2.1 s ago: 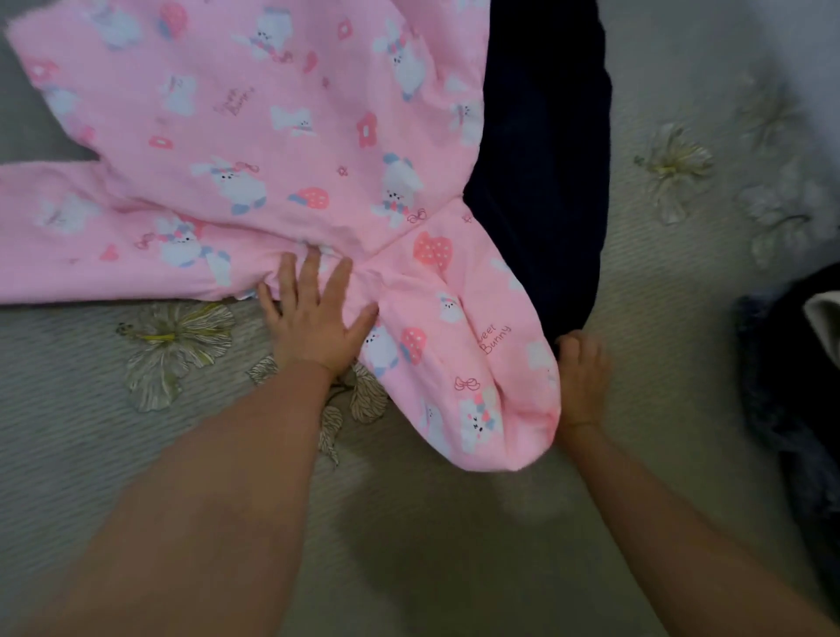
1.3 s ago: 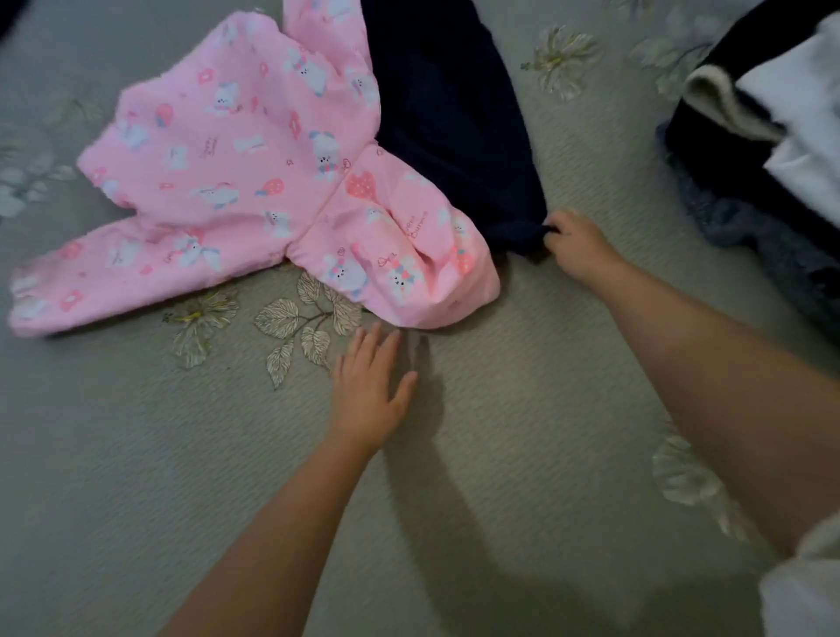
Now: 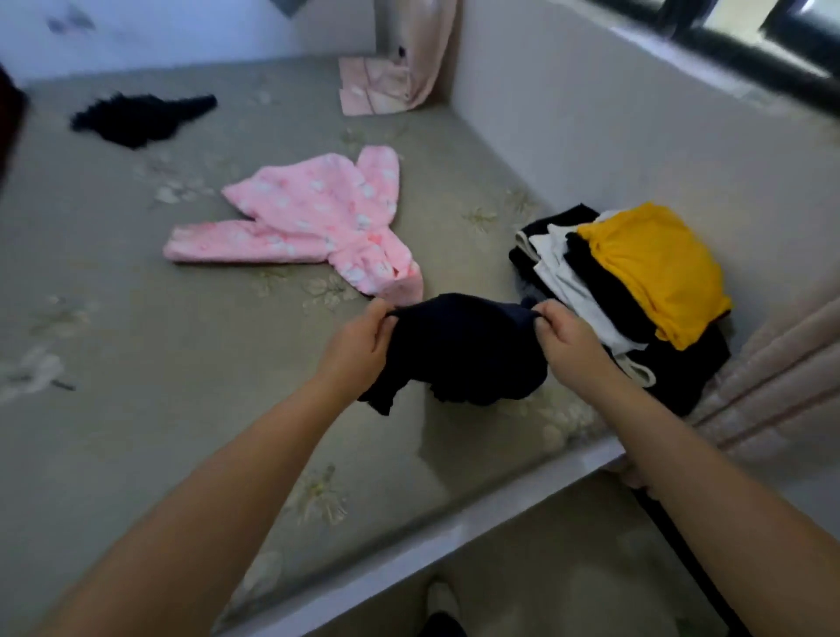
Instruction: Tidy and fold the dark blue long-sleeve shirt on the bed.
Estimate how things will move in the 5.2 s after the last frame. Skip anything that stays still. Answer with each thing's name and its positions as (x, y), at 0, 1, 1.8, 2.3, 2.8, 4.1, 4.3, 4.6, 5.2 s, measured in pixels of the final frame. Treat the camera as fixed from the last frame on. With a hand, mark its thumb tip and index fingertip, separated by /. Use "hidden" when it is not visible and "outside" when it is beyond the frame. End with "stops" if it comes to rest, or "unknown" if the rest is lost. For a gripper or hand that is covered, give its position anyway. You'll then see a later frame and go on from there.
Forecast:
dark blue long-sleeve shirt: (459, 348) (108, 457) (329, 429) (327, 446) (308, 417) hidden outside outside (91, 441)
left hand: (387, 312)/(390, 314) outside (235, 475)/(211, 464) (220, 440)/(225, 433) (202, 416)/(209, 425) unknown
right hand: (533, 315)/(523, 332) (258, 210)/(254, 227) (419, 369)/(426, 379) (360, 374)/(365, 376) (353, 338)/(349, 338) unknown

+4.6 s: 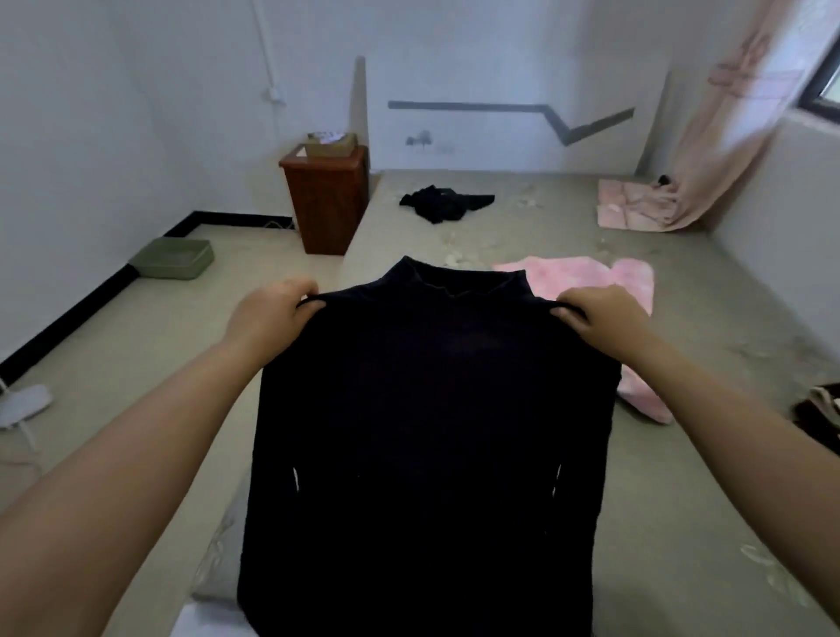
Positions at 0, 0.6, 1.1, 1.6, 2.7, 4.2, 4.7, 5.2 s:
dark blue long-sleeve shirt: (433, 473) (431, 446) (431, 416) (428, 421) (420, 429) (432, 450) (437, 451) (425, 434)
left hand: (320, 295)/(311, 296) (357, 345)/(350, 346) (385, 334)/(379, 335) (385, 352)/(380, 355) (367, 398)/(348, 388) (367, 456)/(362, 452) (379, 419)/(382, 423) (343, 350)/(341, 350)
right hand: (554, 307)/(563, 307) (487, 339)/(497, 342) (486, 336)/(496, 338) (485, 351)/(491, 355) (411, 403)/(418, 394) (463, 473)/(467, 472) (478, 462)/(479, 460) (460, 380)/(459, 384)

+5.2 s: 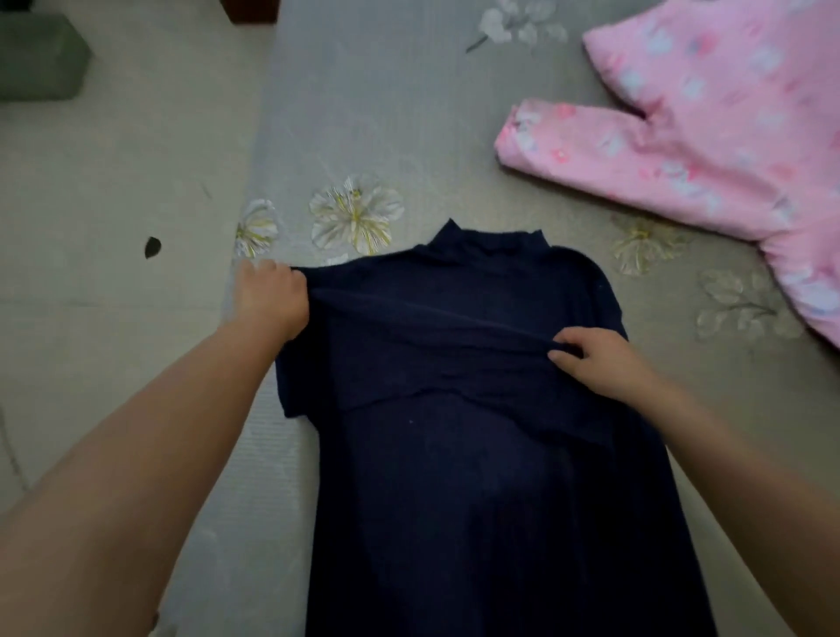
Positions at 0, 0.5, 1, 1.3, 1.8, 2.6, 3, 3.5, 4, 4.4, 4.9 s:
dark blue long-sleeve shirt: (479, 479) (478, 440) (487, 461) (474, 439) (481, 475) (475, 515) (462, 471) (475, 441) (478, 444) (475, 443) (482, 417)
left hand: (292, 289)/(288, 280) (388, 338)/(368, 307) (380, 349)/(361, 311) (511, 485)/(514, 437) (556, 534)/(545, 472) (335, 474)/(314, 440) (390, 376)/(372, 330) (377, 382)/(365, 397) (362, 324)/(357, 327) (354, 320)/(345, 297) (402, 476)/(376, 446)
right hand: (546, 349)/(542, 348) (570, 316)/(566, 326) (583, 338)/(605, 314) (667, 586)/(706, 569) outside (524, 465)/(507, 458) (634, 409)/(636, 366) (642, 301)/(636, 307) (644, 308)/(640, 289) (552, 411)/(566, 384) (558, 415)/(569, 383)

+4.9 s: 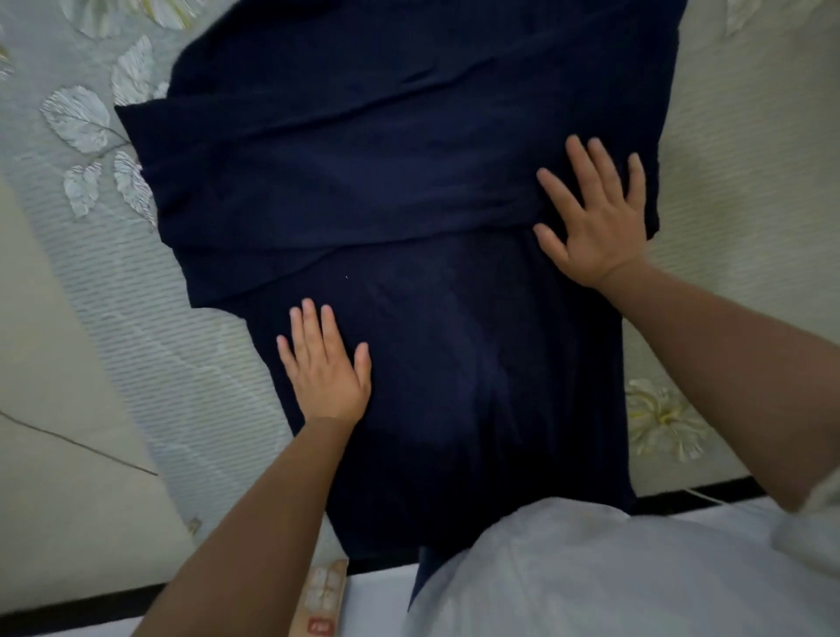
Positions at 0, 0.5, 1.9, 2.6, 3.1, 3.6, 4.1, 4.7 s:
dark blue long-sleeve shirt: (440, 250) (434, 267) (462, 390) (439, 363) (422, 320) (444, 343) (439, 200) (427, 150)
left hand: (363, 344)/(325, 318) (358, 338)/(313, 299) (355, 583)/(345, 561) (335, 522)/(301, 493) (340, 419)/(325, 384) (222, 377)/(219, 354) (73, 88)/(85, 59) (361, 81)/(330, 20)
right hand: (534, 221)/(544, 173) (537, 218)/(541, 162) (706, 503)/(704, 475) (610, 436)/(643, 384) (638, 381)/(620, 354) (769, 295)/(739, 262) outside (605, 41)/outside

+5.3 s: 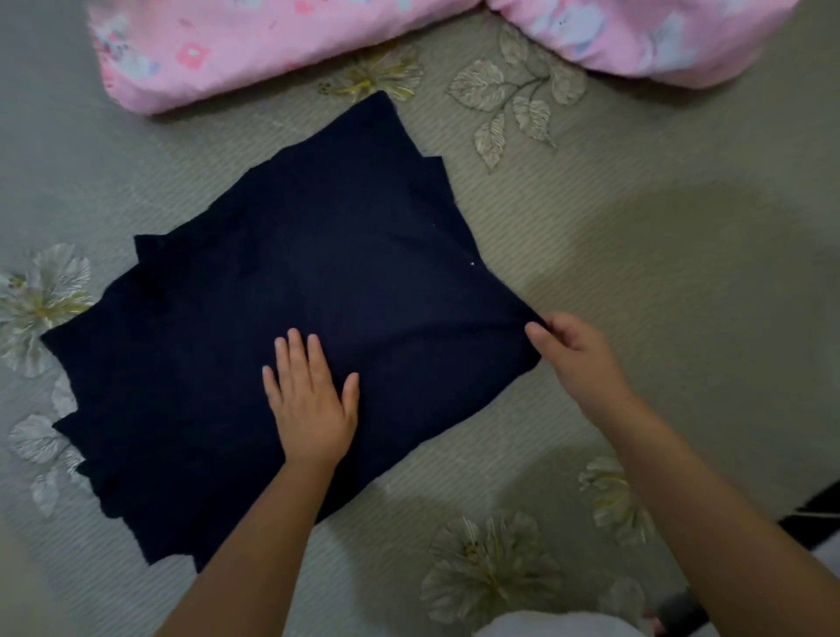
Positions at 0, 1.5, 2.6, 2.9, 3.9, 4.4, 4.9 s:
dark blue long-sleeve shirt: (295, 328) (143, 444) (127, 482) (230, 478) outside hidden hidden
left hand: (355, 370)/(306, 337) (85, 341)/(134, 310) (145, 519)/(169, 496) (253, 501)/(257, 452) outside/(520, 582) unknown
right hand: (524, 328)/(522, 349) (257, 532)/(261, 538) (336, 517)/(339, 510) (410, 495)/(393, 458) outside/(830, 603) unknown

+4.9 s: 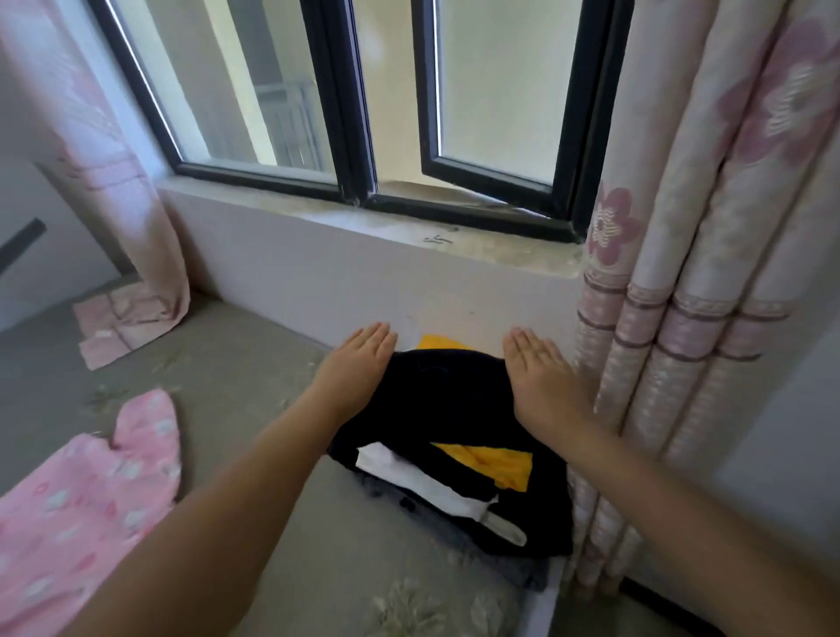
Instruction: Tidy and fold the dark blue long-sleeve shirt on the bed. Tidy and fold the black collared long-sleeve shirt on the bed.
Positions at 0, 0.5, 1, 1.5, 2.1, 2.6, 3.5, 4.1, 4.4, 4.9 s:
dark blue long-sleeve shirt: (446, 401) (458, 375) (436, 407) hidden hidden hidden hidden hidden hidden hidden
left hand: (377, 353)/(394, 314) (398, 431)/(410, 395) (205, 512)/(202, 471) unknown
right hand: (523, 366)/(513, 325) (481, 478)/(468, 436) (307, 492)/(305, 462) unknown

